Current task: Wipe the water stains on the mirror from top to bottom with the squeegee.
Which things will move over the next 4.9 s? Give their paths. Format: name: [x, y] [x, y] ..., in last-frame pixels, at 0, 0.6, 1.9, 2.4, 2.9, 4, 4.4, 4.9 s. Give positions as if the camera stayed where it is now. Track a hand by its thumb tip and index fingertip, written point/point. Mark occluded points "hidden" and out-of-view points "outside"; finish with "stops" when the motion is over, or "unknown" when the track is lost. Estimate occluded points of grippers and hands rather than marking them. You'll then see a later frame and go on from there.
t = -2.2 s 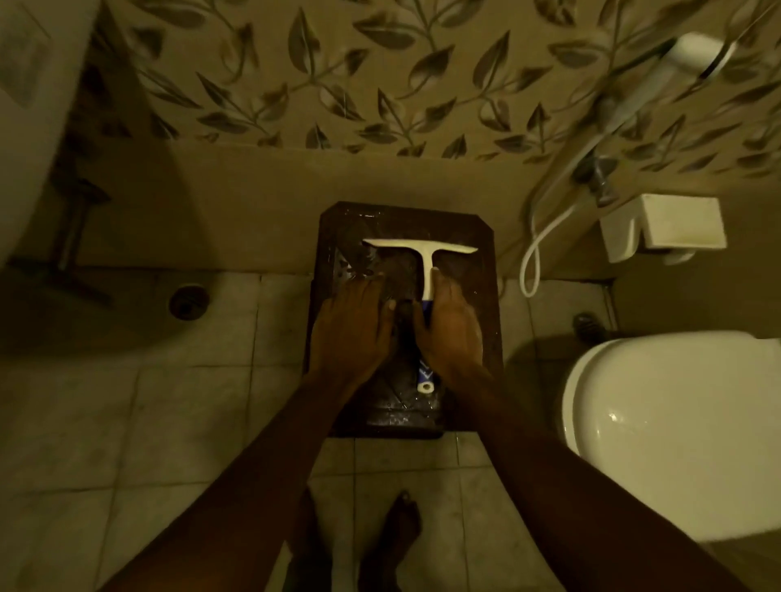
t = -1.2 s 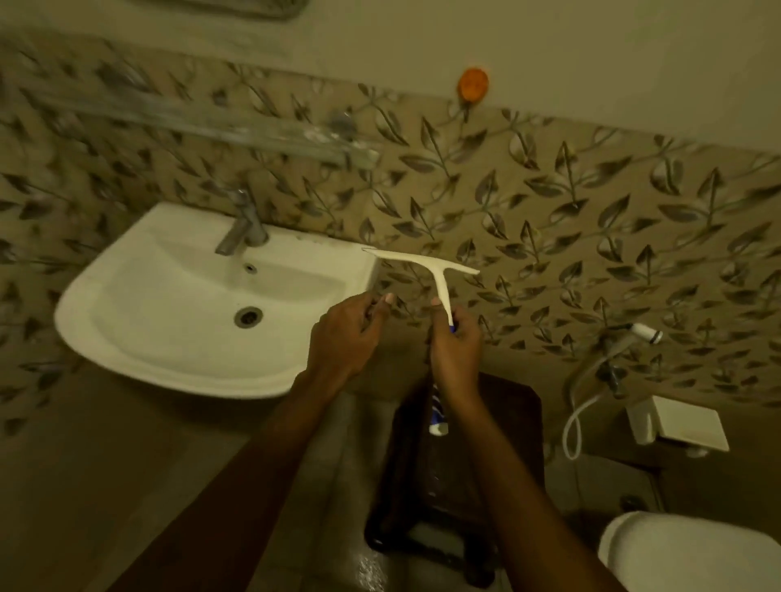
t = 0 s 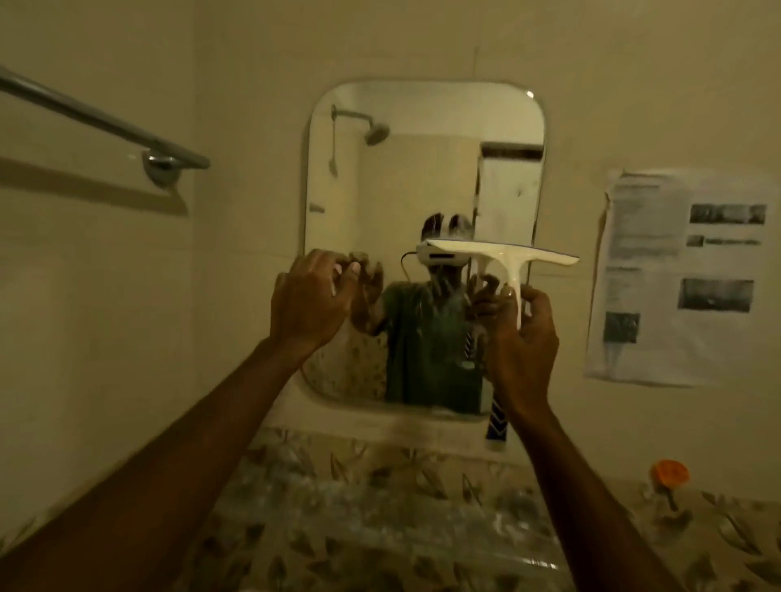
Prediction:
white squeegee with blue patterned handle: [515, 295] [531, 148] [525, 131] [518, 135] [516, 228] [526, 151] [522, 285] [536, 207]
left hand: [353, 266]/[344, 261] [306, 180]/[305, 196] [298, 186]/[309, 216] [300, 183]/[308, 214] [298, 186]/[307, 220] [299, 188]/[306, 223] [298, 192]/[307, 228] [299, 197]/[305, 233]
right hand: [505, 294]/[504, 286] [526, 117]/[533, 122] [512, 112]/[519, 101] [505, 125]/[510, 123] [501, 233]/[497, 255] [517, 132]/[507, 171] [509, 286]/[499, 322] [530, 196]/[518, 239]

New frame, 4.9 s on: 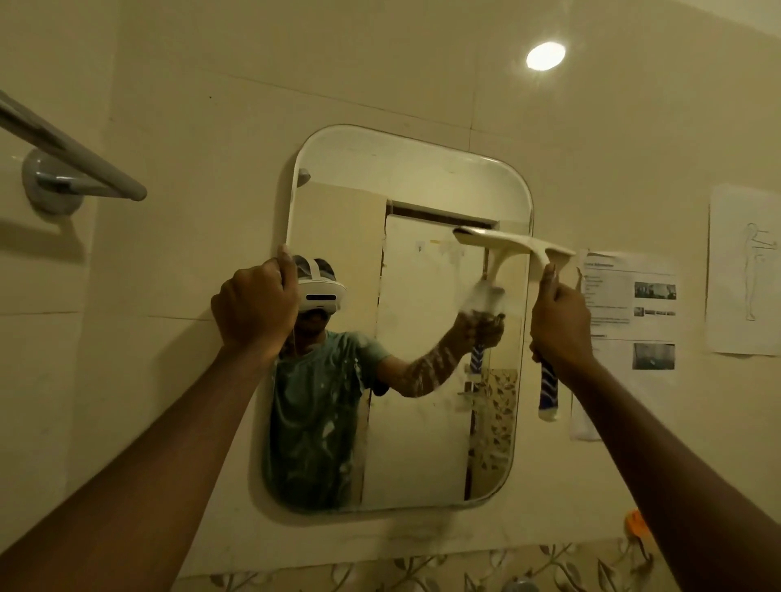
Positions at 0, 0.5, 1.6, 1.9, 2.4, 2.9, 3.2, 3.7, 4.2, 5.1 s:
white squeegee with blue patterned handle: [548, 278] [548, 346] [537, 490] [549, 401] [543, 445] [533, 527] [542, 449] [537, 437] [519, 211] [491, 237]
left hand: [282, 247]/[278, 290] [281, 271]/[274, 310] [270, 328]/[268, 367] [261, 328]/[263, 361] [261, 329]/[262, 362] [262, 330]/[264, 360] [261, 331]/[263, 362] [264, 329]/[264, 364] [274, 317]/[260, 368] [275, 312]/[263, 366]
right hand: [546, 267]/[528, 307] [545, 333]/[529, 372] [541, 494]/[531, 547] [547, 392]/[530, 436] [545, 442]/[526, 487] [534, 531]/[523, 589] [543, 446]/[526, 493] [539, 438]/[515, 469] [519, 190]/[504, 214] [488, 231]/[472, 263]

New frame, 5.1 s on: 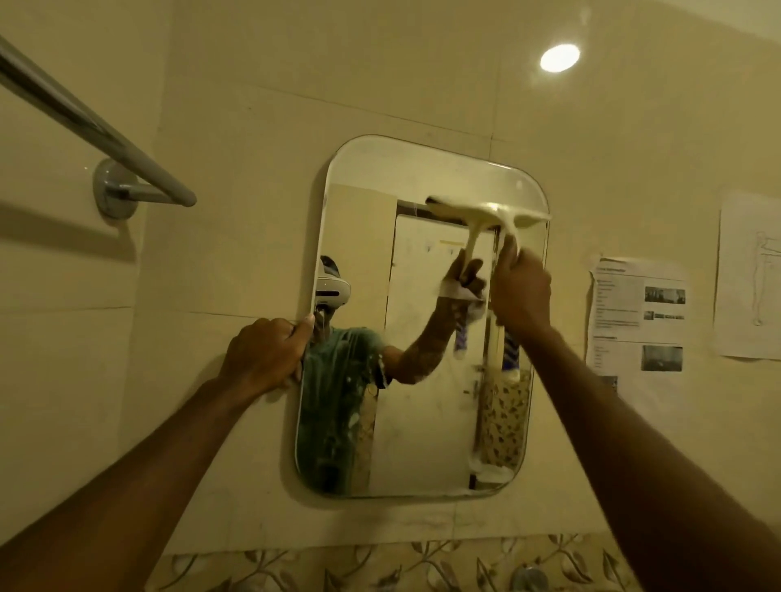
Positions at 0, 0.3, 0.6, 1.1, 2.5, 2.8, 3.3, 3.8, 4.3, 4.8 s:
white squeegee with blue patterned handle: [510, 243] [498, 328] [515, 209] [506, 293] [496, 370] [481, 490] [490, 477] [500, 278] [448, 198] [452, 264]
left hand: [307, 310]/[294, 360] [308, 309]/[298, 360] [307, 312]/[298, 361] [302, 313]/[301, 356] [294, 326]/[295, 365] [295, 327]/[296, 362] [296, 325]/[292, 358] [314, 275]/[296, 303] [301, 196]/[314, 231] [298, 188]/[305, 226]
right hand: [507, 238]/[492, 267] [494, 328]/[475, 359] [513, 197]/[497, 232] [503, 290]/[486, 321] [497, 368]/[477, 394] [478, 501]/[460, 539] [487, 486]/[473, 526] [500, 271]/[480, 294] [444, 189]/[433, 215] [449, 257]/[431, 283]

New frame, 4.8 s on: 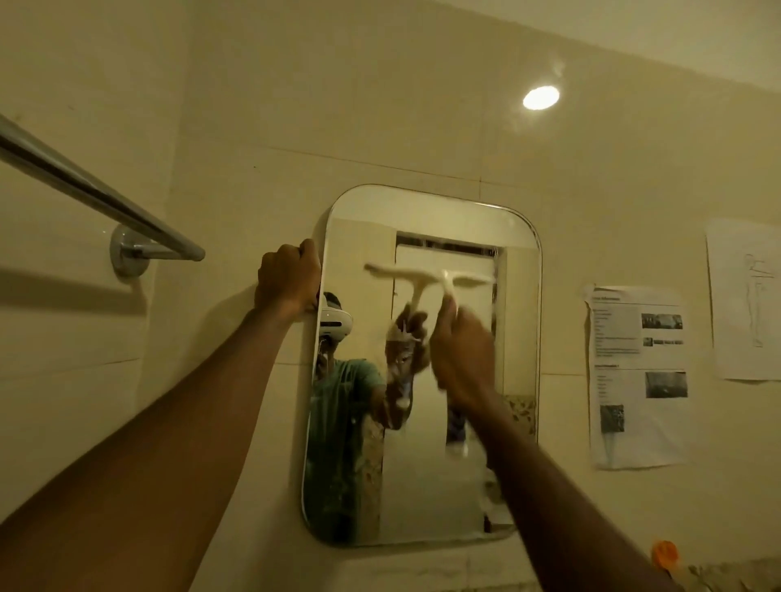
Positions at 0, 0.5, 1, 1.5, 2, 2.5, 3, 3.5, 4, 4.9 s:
white squeegee with blue patterned handle: [449, 304] [434, 389] [404, 288] [408, 322] [403, 433] [375, 486] [390, 498] [408, 454] [449, 360] [403, 545]
left hand: [300, 238]/[307, 271] [301, 242]/[308, 276] [291, 250]/[319, 279] [300, 260]/[317, 289] [317, 272]/[314, 314] [318, 275]/[312, 318] [316, 301]/[311, 345] [315, 336]/[307, 383] [323, 307]/[314, 340] [308, 358]/[305, 397]
right hand: [446, 297]/[430, 323] [427, 399]/[410, 421] [395, 293]/[384, 314] [404, 322]/[391, 344] [396, 442]/[378, 462] [366, 506]/[359, 516] [379, 519]/[370, 531] [397, 471]/[386, 490] [446, 357]/[431, 384] [396, 563]/[378, 589]

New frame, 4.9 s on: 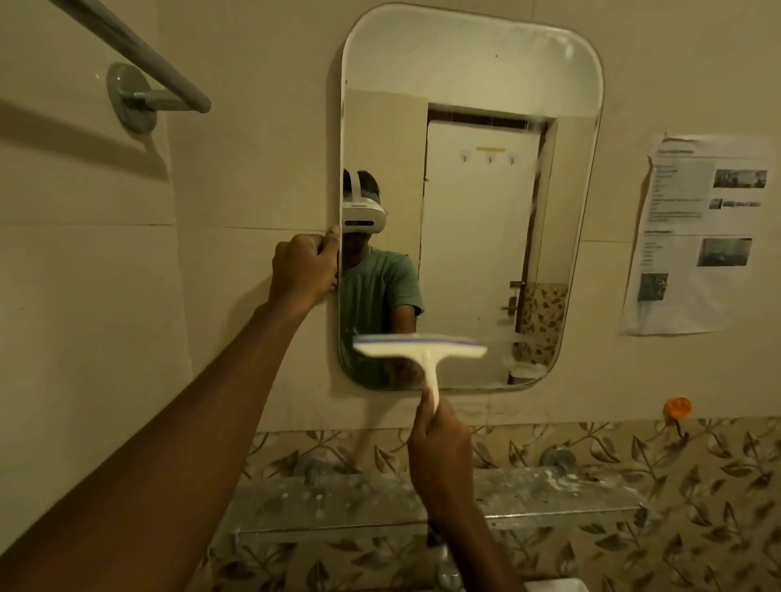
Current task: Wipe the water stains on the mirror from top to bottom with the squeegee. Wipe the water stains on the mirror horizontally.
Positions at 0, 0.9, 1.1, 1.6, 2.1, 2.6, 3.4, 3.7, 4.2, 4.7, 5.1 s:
white squeegee with blue patterned handle: [431, 386] [414, 433] [478, 370] [510, 430] [552, 391] [549, 424] [418, 311] [426, 171] [429, 108] [459, 105] [566, 118]
left hand: [335, 223]/[335, 263] [336, 237]/[336, 278] [333, 259]/[336, 295] [331, 266]/[335, 297] [331, 266]/[333, 296] [327, 259]/[332, 297] [325, 201]/[338, 240] [325, 84]/[341, 124] [313, 55]/[346, 101] [320, 61]/[342, 107] [311, 64]/[338, 107]
right hand: [424, 397]/[409, 417] [409, 440]/[398, 460] [476, 376]/[460, 400] [507, 435]/[490, 462] [548, 394]/[538, 430] [551, 433]/[535, 444] [415, 314]/[411, 300] [426, 164]/[454, 184] [438, 79]/[456, 98] [472, 62]/[493, 104] [589, 86]/[605, 118]

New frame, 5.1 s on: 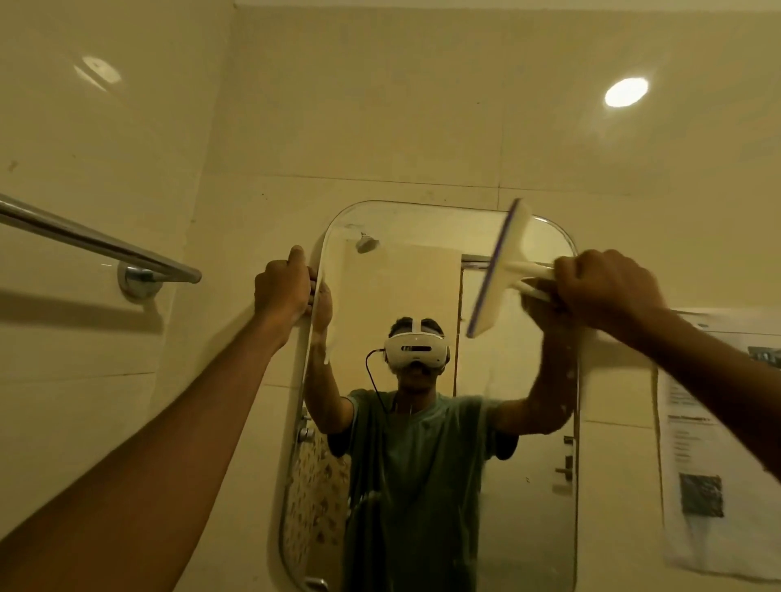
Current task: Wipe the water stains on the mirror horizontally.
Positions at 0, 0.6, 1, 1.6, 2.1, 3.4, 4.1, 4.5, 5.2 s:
white squeegee with blue patterned handle: [535, 290] [434, 322] [405, 331] [469, 357] [481, 405] [374, 479] [412, 482] [352, 494] [316, 530]
left hand: [293, 246]/[317, 276] [295, 262]/[313, 290] [294, 276]/[312, 302] [291, 299]/[308, 324] [290, 302]/[307, 326] [282, 348]/[301, 373] [280, 348]/[300, 375] [279, 365]/[297, 391] [279, 372]/[295, 398]
right hand: [553, 264]/[577, 293] [443, 312]/[464, 327] [415, 309]/[443, 339] [475, 346]/[485, 357] [482, 407]/[482, 392] [375, 457]/[392, 446] [419, 462]/[417, 455] [360, 470]/[379, 482] [321, 498]/[347, 527]

